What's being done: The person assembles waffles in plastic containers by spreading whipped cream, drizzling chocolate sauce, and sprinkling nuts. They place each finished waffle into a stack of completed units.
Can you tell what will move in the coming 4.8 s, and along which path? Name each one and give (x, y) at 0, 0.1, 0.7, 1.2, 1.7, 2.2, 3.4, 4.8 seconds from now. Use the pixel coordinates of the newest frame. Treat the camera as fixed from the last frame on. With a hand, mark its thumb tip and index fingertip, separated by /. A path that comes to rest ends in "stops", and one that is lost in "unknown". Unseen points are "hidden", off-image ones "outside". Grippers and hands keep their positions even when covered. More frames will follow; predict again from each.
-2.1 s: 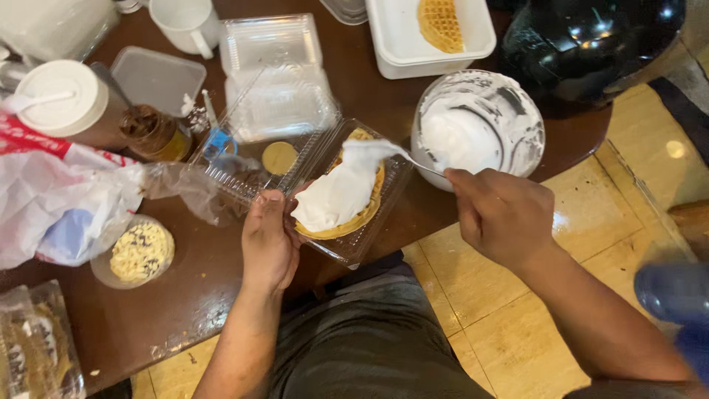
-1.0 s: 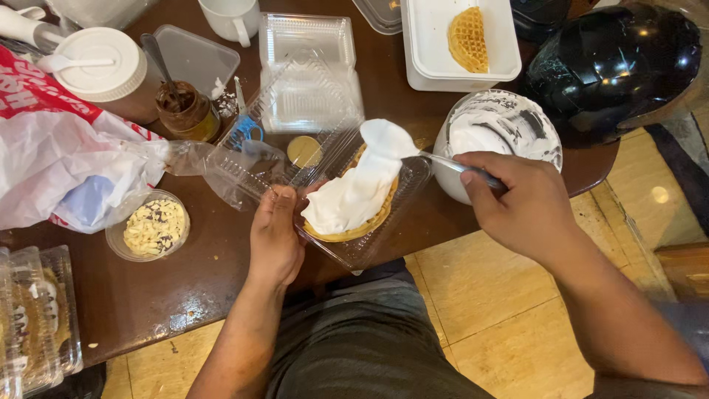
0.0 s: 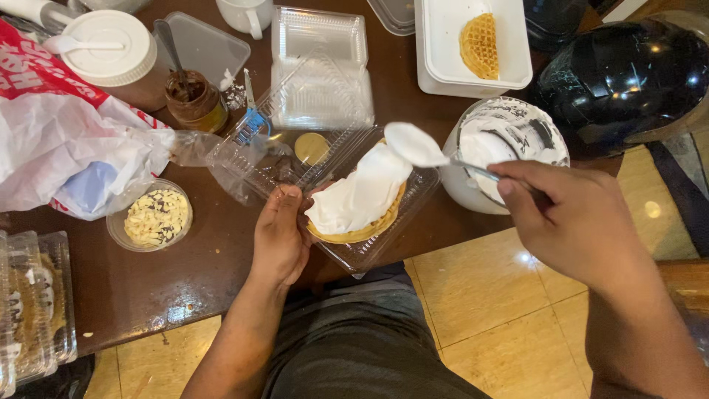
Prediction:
metal spoon: (456, 163) (462, 177) (454, 137) (413, 212) (427, 161) (414, 187) (525, 192) (525, 192)
clear clamshell container with waffle: (338, 180) (337, 179) (339, 184) (327, 175) (322, 175) (326, 180) (248, 260) (253, 216)
chocolate piping bag: (264, 164) (264, 164) (264, 164) (264, 164) (264, 164) (264, 164) (264, 164) (314, 167)
clear plastic sleeve bag: (222, 160) (222, 160) (222, 160) (222, 160) (222, 160) (222, 160) (222, 160) (155, 193)
left hand: (293, 189)/(303, 194) (293, 193)/(302, 194) (294, 193)/(303, 197) (288, 188)/(299, 192) (281, 191)/(293, 194) (284, 191)/(296, 197) (208, 269)/(218, 274) (252, 216)/(244, 216)
right hand: (501, 183)/(496, 166) (505, 195)/(496, 177) (493, 160)/(485, 146) (447, 233)/(440, 213) (456, 184)/(453, 170) (443, 205)/(435, 187) (310, 208)/(312, 173) (360, 120)/(329, 142)

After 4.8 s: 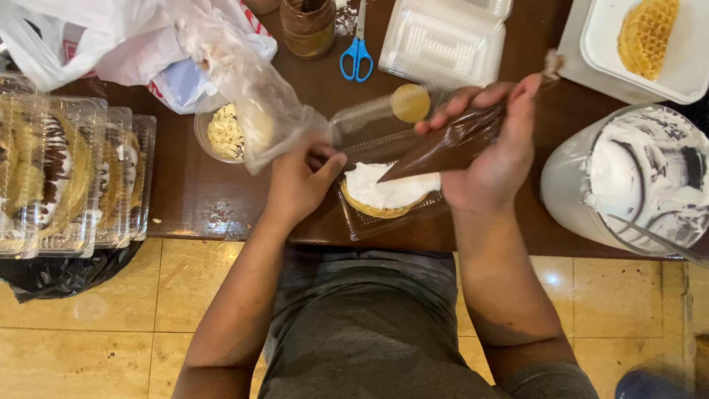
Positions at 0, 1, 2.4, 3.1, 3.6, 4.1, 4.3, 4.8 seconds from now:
chocolate piping bag: (465, 131) (406, 130) (410, 118) (421, 120) (425, 114) (429, 115) (436, 127) (439, 112)
clear plastic sleeve bag: (257, 100) (234, 147) (231, 143) (233, 143) stops
left hand: (343, 156)/(334, 152) (277, 167)/(294, 177) (275, 165)/(292, 177) (278, 166)/(295, 180) (277, 167)/(294, 180) (278, 168)/(294, 185) (277, 168)/(294, 179) (280, 169)/(296, 179)
right hand: (538, 89)/(485, 106) (447, 93)/(415, 121) (456, 75)/(422, 111) (468, 77)/(433, 113) (476, 67)/(438, 107) (482, 71)/(445, 108) (485, 81)/(453, 116) (493, 61)/(456, 105)

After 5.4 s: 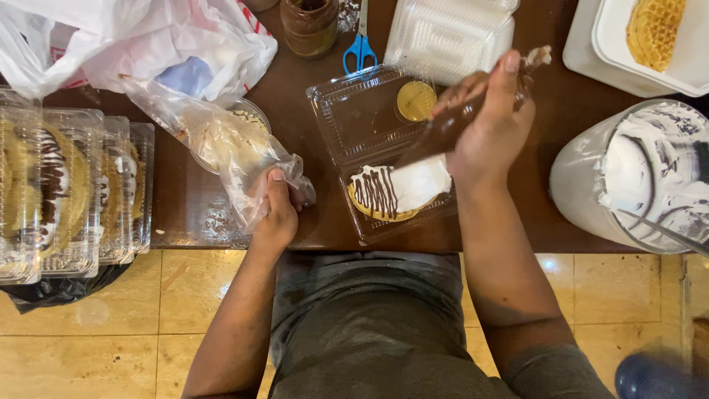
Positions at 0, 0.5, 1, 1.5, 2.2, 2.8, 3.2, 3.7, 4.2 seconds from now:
chocolate piping bag: (456, 120) (465, 120) (477, 117) (483, 122) (510, 129) (519, 110) (522, 104) (529, 134) (501, 120)
right hand: (518, 63)/(476, 103) (530, 61)/(486, 101) (541, 58)/(498, 99) (547, 65)/(506, 101) (570, 81)/(527, 119) (592, 59)/(546, 95) (600, 57)/(553, 96) (599, 64)/(554, 101) (579, 72)/(532, 102)

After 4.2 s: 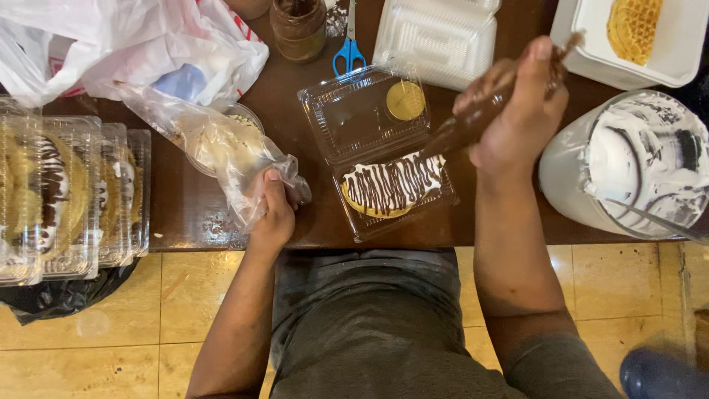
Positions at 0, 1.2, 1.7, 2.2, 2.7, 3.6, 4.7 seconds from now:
chocolate piping bag: (482, 113) (423, 120) (493, 115) (481, 139) (364, 159) (250, 197) (273, 209)
clear plastic sleeve bag: (227, 150) (260, 218) (256, 208) (276, 195) (306, 194) (221, 197) (193, 199)
left hand: (273, 174)/(288, 181) (311, 270)/(307, 246) (285, 256)/(297, 239) (281, 205)/(304, 162) (303, 203)/(318, 151) (189, 168)/(198, 171) (267, 226)/(255, 193)
right hand: (548, 64)/(509, 95) (459, 71)/(429, 119) (572, 65)/(531, 90) (537, 112)/(515, 114) (444, 107)/(393, 121) (264, 171)/(250, 161) (245, 158)/(235, 156)

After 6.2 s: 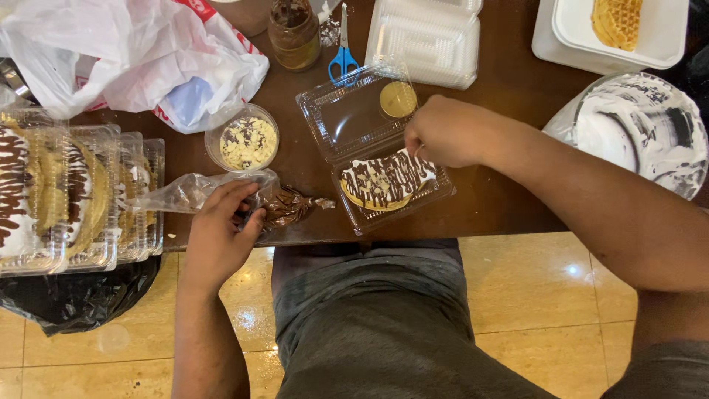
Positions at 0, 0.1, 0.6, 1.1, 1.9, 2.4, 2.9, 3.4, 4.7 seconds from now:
clear clamshell container with waffle: (377, 157) (377, 157) (377, 157) (377, 157) (377, 157) (377, 157) (377, 157) (377, 157) (395, 165)
clear plastic sleeve bag: (205, 191) (204, 190) (201, 190) (198, 192) (200, 196) (196, 194) (195, 192) (218, 204) (218, 204)
left hand: (262, 214)/(255, 185) (261, 213)/(255, 185) (259, 214)/(253, 186) (258, 215)/(252, 187) (258, 218)/(254, 190) (254, 214)/(251, 188) (252, 214)/(248, 187) (234, 185)/(229, 166) (318, 97)/(304, 77)
right hand: (419, 153)/(411, 154) (419, 152)/(408, 154) (411, 156)/(395, 156) (323, 152)/(311, 148) (247, 142)/(234, 145) (368, 165)/(366, 161) (403, 158)/(380, 158) (401, 156)/(392, 133) (474, 156)/(468, 144)

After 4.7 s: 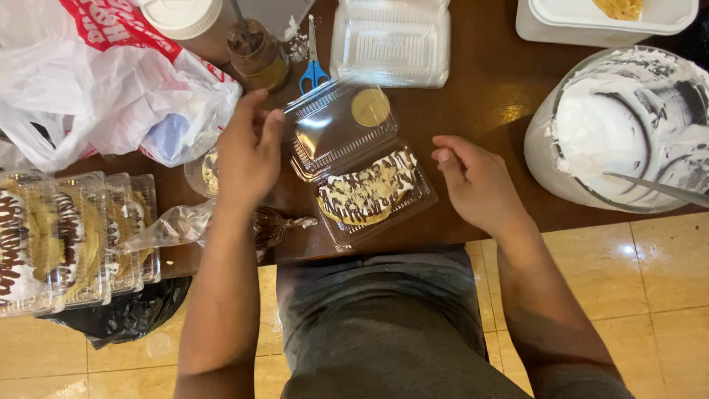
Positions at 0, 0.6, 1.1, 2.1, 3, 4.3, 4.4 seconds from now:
clear clamshell container with waffle: (360, 172) (368, 194) (369, 197) (376, 219) outside hidden hidden
left hand: (272, 114)/(257, 96) (335, 242)/(317, 227) (334, 248)/(325, 226) (339, 264)/(327, 238) outside (333, 220)/(326, 200) (333, 197)/(325, 177)
right hand: (444, 152)/(439, 139) (431, 197)/(426, 179) (433, 211)/(433, 179) (457, 221)/(448, 198) outside (433, 61)/(441, 27) (462, 87)/(474, 53)

